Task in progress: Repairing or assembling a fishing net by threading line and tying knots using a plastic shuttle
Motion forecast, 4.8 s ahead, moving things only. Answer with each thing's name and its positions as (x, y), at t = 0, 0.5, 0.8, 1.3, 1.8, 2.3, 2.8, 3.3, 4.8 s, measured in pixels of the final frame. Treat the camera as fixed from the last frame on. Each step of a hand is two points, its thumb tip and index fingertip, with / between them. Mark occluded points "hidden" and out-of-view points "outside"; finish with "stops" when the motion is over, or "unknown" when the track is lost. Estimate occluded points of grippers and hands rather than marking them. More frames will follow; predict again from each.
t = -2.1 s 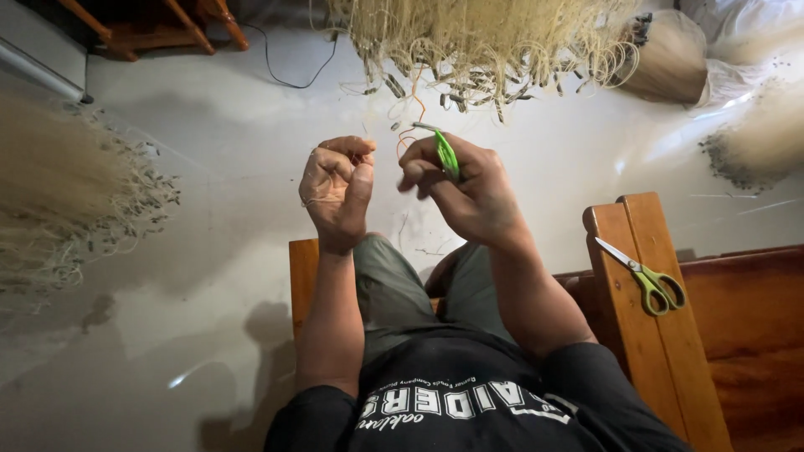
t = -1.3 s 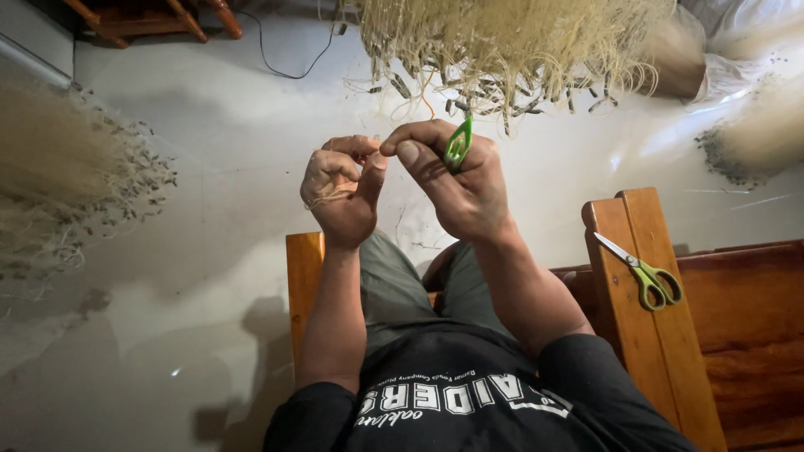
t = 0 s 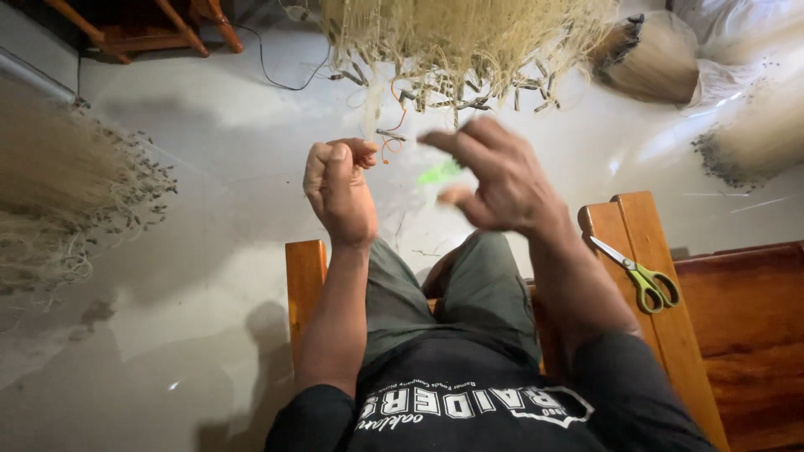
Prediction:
green plastic netting shuttle: (445, 172) (416, 144) (418, 159) (680, 235) (486, 238) (433, 291) (459, 271) (687, 286) (441, 153)
pale yellow fishing net with weighted line: (465, 44) (457, 37) (473, 24) outside outside outside outside outside outside
left hand: (344, 147)/(352, 167) (357, 145)/(373, 162) (387, 146)/(397, 158) (387, 142)/(387, 152) (358, 149)/(336, 164) (357, 151)/(323, 165) (335, 138)/(310, 165) (326, 145)/(308, 155) (394, 155)/(399, 169)
right hand: (437, 205)/(423, 149) (427, 137)/(426, 130) (411, 181)/(417, 135) (629, 228)/(580, 211) (478, 242)/(473, 253) (428, 296)/(442, 310) (457, 278)/(461, 292) (682, 290)/(652, 281) (441, 176)/(444, 134)

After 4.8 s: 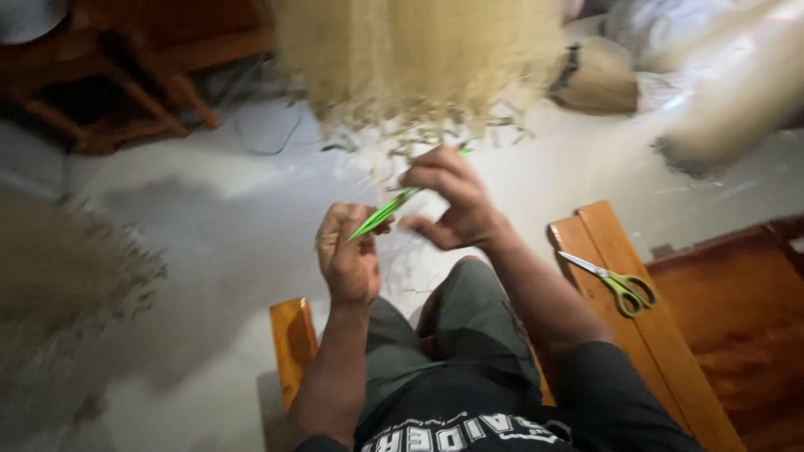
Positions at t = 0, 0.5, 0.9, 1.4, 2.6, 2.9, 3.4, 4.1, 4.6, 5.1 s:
green plastic netting shuttle: (396, 203) (671, 257) (521, 269) (470, 312) (427, 196) (429, 194) (412, 211) (536, 247) (503, 309) (583, 280)
pale yellow fishing net with weighted line: (415, 69) (399, 76) (396, 81) (396, 83) (415, 75) (415, 79) (404, 79) (399, 81) (404, 87) (413, 72)
left hand: (358, 209)/(365, 221) (354, 193)/(358, 196) (341, 188)/(339, 206) (352, 176)/(330, 212) (365, 203)/(379, 220) (367, 203)/(381, 221) (389, 201)/(395, 216) (386, 183)/(374, 203) (395, 181)/(373, 204) (435, 179)/(409, 205)
right hand: (399, 223)/(396, 187) (673, 247)/(637, 242) (511, 282)/(511, 293) (472, 327)/(481, 331) (437, 194)/(440, 179) (438, 190)/(439, 180) (417, 224)/(422, 181) (521, 268)/(518, 262) (491, 318)/(497, 333) (572, 302)/(573, 304)

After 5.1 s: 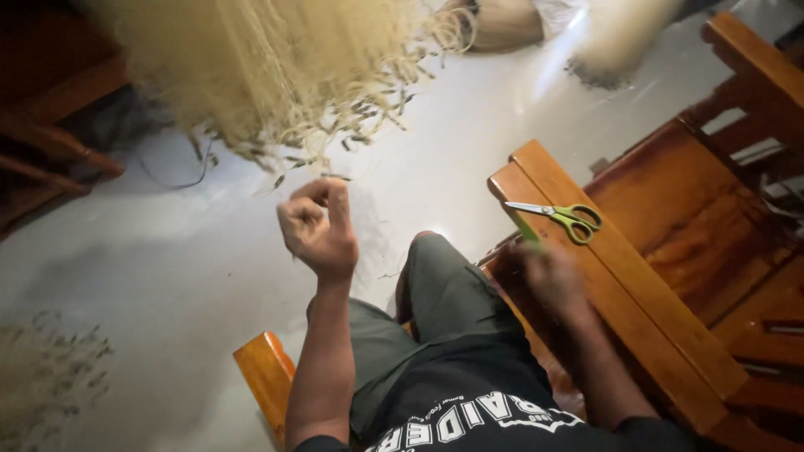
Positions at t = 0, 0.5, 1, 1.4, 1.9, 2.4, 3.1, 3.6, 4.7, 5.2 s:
green plastic netting shuttle: (526, 230) (576, 192) (572, 202) (568, 196) (605, 169) (579, 170) (568, 172) (564, 171) (576, 208) (578, 209)
green-handled scissors: (559, 216) (560, 212) (556, 212) (555, 188) (599, 149) (560, 158) (549, 159) (545, 156) (569, 205) (564, 208)
pale yellow fishing net with weighted line: (276, 75) (282, 53) (273, 56) (265, 59) (259, 52) (266, 21) (281, 17) (271, 10) (324, 7) (281, 3)
left hand: (343, 183)/(324, 219) (424, 195)/(415, 228) (426, 191)/(414, 221) (469, 188)/(460, 209) (570, 179)/(567, 188) (499, 171)/(476, 190) (489, 174)/(472, 193) (485, 176)/(469, 194) (273, 224)/(274, 215) (347, 214)/(354, 207)
right hand: (522, 253)/(524, 255) (587, 217)/(579, 200) (577, 229)/(575, 208) (563, 213)/(579, 198) (576, 170)/(600, 141) (568, 165)/(580, 137) (560, 164)/(566, 133) (560, 158)/(563, 133) (581, 226)/(586, 211) (575, 230)/(578, 214)

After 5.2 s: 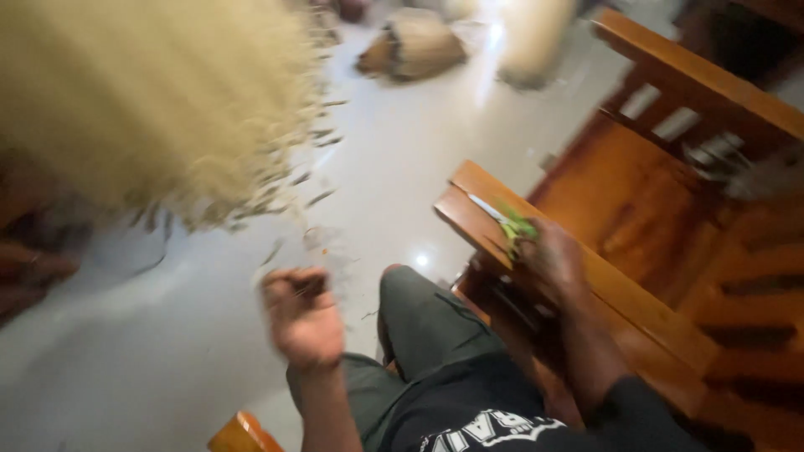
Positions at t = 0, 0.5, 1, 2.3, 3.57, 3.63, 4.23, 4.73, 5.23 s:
green plastic netting shuttle: (518, 222) (481, 220) (575, 157) (446, 172) (543, 223) (571, 212) (531, 177) (452, 226) (470, 202)
green-handled scissors: (505, 223) (514, 245) stops
pale yellow fishing net with weighted line: (163, 107) (143, 142) (174, 149) (242, 197) (254, 198) (248, 193) (258, 184) (247, 197) (226, 193)
left hand: (280, 288)/(287, 279) (397, 256)/(406, 243) (216, 272)/(205, 263) (201, 436)/(185, 451) (355, 268)/(409, 267) (317, 238)/(345, 228) outside outside outside
right hand: (520, 243)/(519, 226) (439, 229)/(403, 213) (551, 158)/(523, 144) (412, 183)/(396, 186) (498, 231)/(457, 217) (525, 214)/(483, 208) (483, 198)/(486, 129) (425, 262)/(427, 175) (441, 235)/(476, 139)

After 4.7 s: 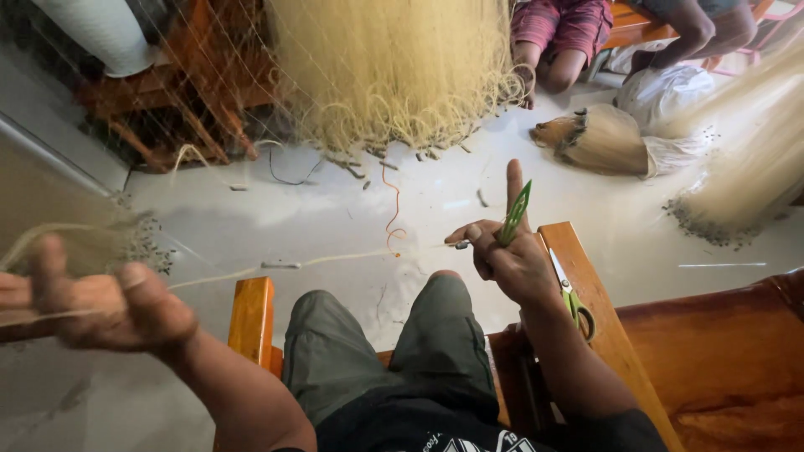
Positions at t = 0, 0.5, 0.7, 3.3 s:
green plastic netting shuttle: (514, 216) (541, 205) (549, 208) (575, 259)
left hand: (130, 268)/(49, 240) (193, 231)/(118, 199) (192, 227)/(110, 196) (28, 276)/outside
right hand: (474, 227)/(520, 166) (501, 216)/(578, 158) (502, 215)/(586, 160) (521, 239)/(574, 173)

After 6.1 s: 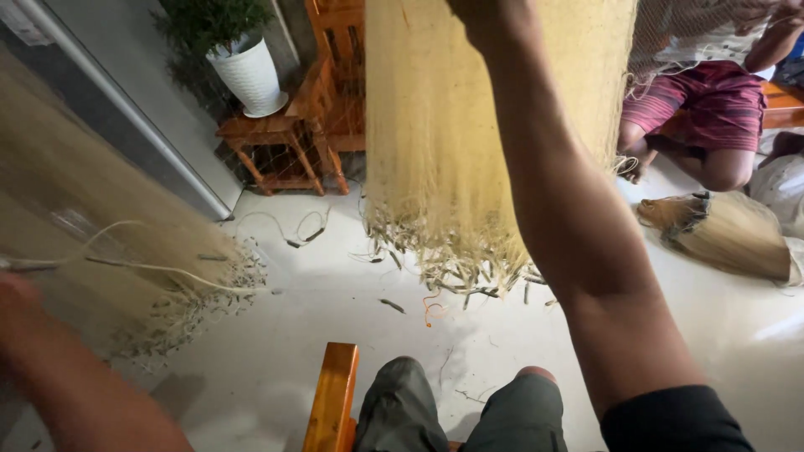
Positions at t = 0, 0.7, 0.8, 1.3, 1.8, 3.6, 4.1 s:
green plastic netting shuttle: hidden hidden hidden (567, 275) (543, 307) hidden hidden
pale yellow fishing net with weighted line: (459, 138) (487, 123) (487, 132) (500, 140) (510, 150) (478, 120) (493, 112)
left hand: (1, 354)/(27, 356) outside/(17, 268) (14, 246)/(35, 242) (337, 278)/(337, 266) (419, 288)/(431, 269) (364, 306)/(370, 295) (232, 234)/(235, 236)

